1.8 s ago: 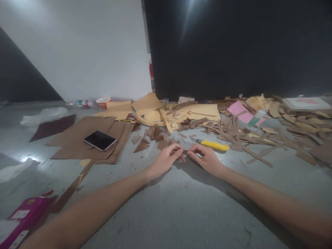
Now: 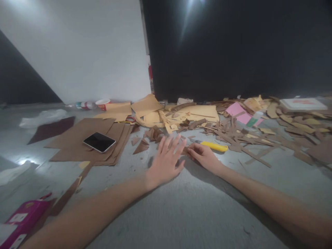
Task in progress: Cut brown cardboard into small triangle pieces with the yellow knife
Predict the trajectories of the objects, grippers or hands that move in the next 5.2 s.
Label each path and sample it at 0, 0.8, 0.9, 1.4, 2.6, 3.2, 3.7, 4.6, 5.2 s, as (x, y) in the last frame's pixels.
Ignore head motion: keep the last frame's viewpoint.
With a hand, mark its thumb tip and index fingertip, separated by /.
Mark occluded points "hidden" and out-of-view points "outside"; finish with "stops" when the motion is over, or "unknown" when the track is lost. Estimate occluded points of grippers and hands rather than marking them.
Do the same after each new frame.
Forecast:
left hand: (183, 159)/(187, 143) (181, 161)/(186, 156) (182, 162)/(186, 160) (181, 163)/(186, 163) (181, 161)/(186, 161) (179, 161)/(186, 157) (178, 161)/(186, 157) (174, 163)/(186, 158) (174, 163)/(186, 158)
right hand: (187, 149)/(190, 156) (188, 150)/(188, 154) (188, 150)/(188, 153) (189, 153)/(186, 149) (187, 155)/(184, 157) (186, 157)/(183, 159) (189, 156)/(186, 159) (187, 152)/(189, 156) (186, 151)/(189, 154)

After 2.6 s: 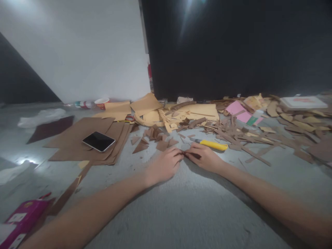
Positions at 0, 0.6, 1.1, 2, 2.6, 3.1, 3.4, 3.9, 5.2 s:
left hand: (181, 160)/(186, 160) (179, 160)/(186, 156) (178, 160)/(185, 156) (174, 162)/(186, 157) (174, 162)/(186, 157) (175, 162)/(186, 158) (176, 161)/(186, 158) (178, 160)/(186, 156) (178, 166)/(186, 161)
right hand: (187, 154)/(184, 156) (186, 156)/(183, 158) (189, 155)/(186, 158) (186, 151)/(188, 155) (186, 150)/(189, 153) (190, 154)/(194, 163) (189, 155)/(200, 163) (189, 164)/(200, 172) (186, 151)/(189, 155)

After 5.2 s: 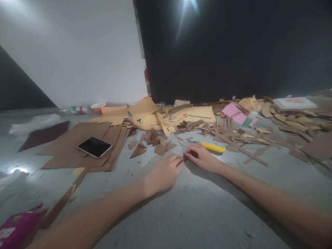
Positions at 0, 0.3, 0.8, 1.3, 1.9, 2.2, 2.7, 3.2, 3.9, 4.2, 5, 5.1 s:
left hand: (177, 169)/(185, 165) (175, 165)/(183, 163) (176, 166)/(184, 164) (176, 165)/(184, 164) (174, 169)/(186, 161) (174, 166)/(186, 163) (177, 165)/(185, 165) (176, 163)/(183, 164) (172, 161)/(184, 156) (173, 162)/(186, 157) (183, 165)/(185, 161) (182, 162)/(182, 162)
right hand: (185, 154)/(187, 158) (186, 155)/(187, 159) (191, 158)/(185, 160) (194, 159)/(189, 164) (194, 161)/(191, 166) (193, 161)/(191, 165) (191, 160)/(188, 164) (190, 161)/(185, 162) (184, 165)/(185, 165) (185, 164)/(186, 165) (187, 156)/(188, 160) (187, 155)/(188, 159)

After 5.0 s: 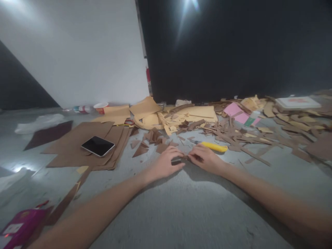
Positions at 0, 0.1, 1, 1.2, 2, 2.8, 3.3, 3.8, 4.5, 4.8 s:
left hand: (185, 164)/(187, 161) (184, 161)/(184, 161) (183, 158)/(183, 156) (184, 160)/(184, 159) (177, 167)/(187, 163) (177, 167)/(185, 164) (176, 168)/(184, 163) (175, 167)/(184, 161) (180, 169)/(183, 166) (180, 169)/(183, 165)
right hand: (189, 156)/(190, 160) (189, 154)/(190, 159) (188, 157)/(186, 157) (188, 157)/(187, 157) (189, 161)/(187, 162) (186, 156)/(186, 159) (185, 155)/(188, 159) (185, 155)/(188, 158) (189, 158)/(193, 167) (188, 160)/(194, 170)

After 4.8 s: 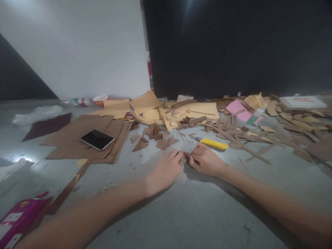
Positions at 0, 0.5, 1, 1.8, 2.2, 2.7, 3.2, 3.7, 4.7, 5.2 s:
right hand: (188, 156)/(194, 166) (186, 157)/(192, 167) (189, 151)/(191, 158) (187, 156)/(188, 161) (187, 157)/(190, 162) (188, 161)/(196, 170) (188, 146)/(188, 152) (186, 148)/(188, 154) (188, 153)/(189, 157) (189, 152)/(190, 158)

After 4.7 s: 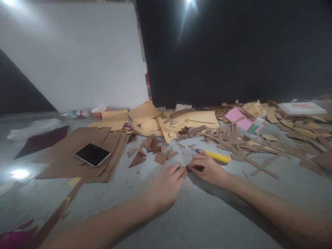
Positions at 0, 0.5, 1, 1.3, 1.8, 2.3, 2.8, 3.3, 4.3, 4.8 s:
left hand: (178, 183)/(190, 173) (176, 182)/(188, 173) (176, 181)/(188, 173) (177, 181)/(188, 174) (177, 180)/(190, 174) (177, 181)/(190, 172) (176, 181)/(191, 173) (174, 177)/(189, 174) (183, 168)/(179, 175) (184, 167)/(180, 176)
right hand: (189, 167)/(190, 172) (190, 166)/(192, 172) (190, 167)/(193, 173) (190, 169)/(193, 174) (190, 171)/(195, 175) (195, 171)/(198, 178) (199, 175)/(204, 183) (193, 174)/(193, 177) (187, 167)/(188, 173) (185, 169)/(190, 176)

